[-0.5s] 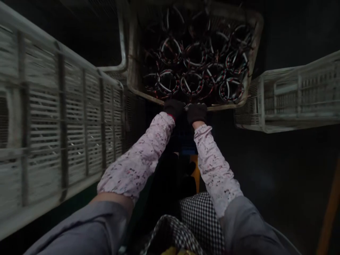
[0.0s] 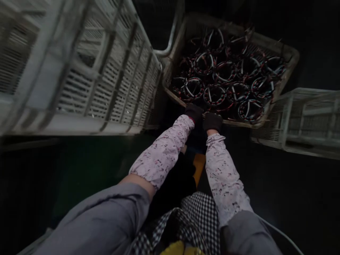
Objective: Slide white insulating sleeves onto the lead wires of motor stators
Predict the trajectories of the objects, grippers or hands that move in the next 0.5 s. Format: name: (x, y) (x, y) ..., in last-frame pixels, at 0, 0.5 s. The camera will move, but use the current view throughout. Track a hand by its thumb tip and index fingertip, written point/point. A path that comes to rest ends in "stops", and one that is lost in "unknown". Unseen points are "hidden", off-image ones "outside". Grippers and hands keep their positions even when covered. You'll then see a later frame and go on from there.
beige plastic crate of motor stators: (228, 71) (214, 96)
left hand: (203, 116)/(199, 115) (199, 138)/(193, 135)
right hand: (204, 117)/(204, 119) (200, 135)/(199, 136)

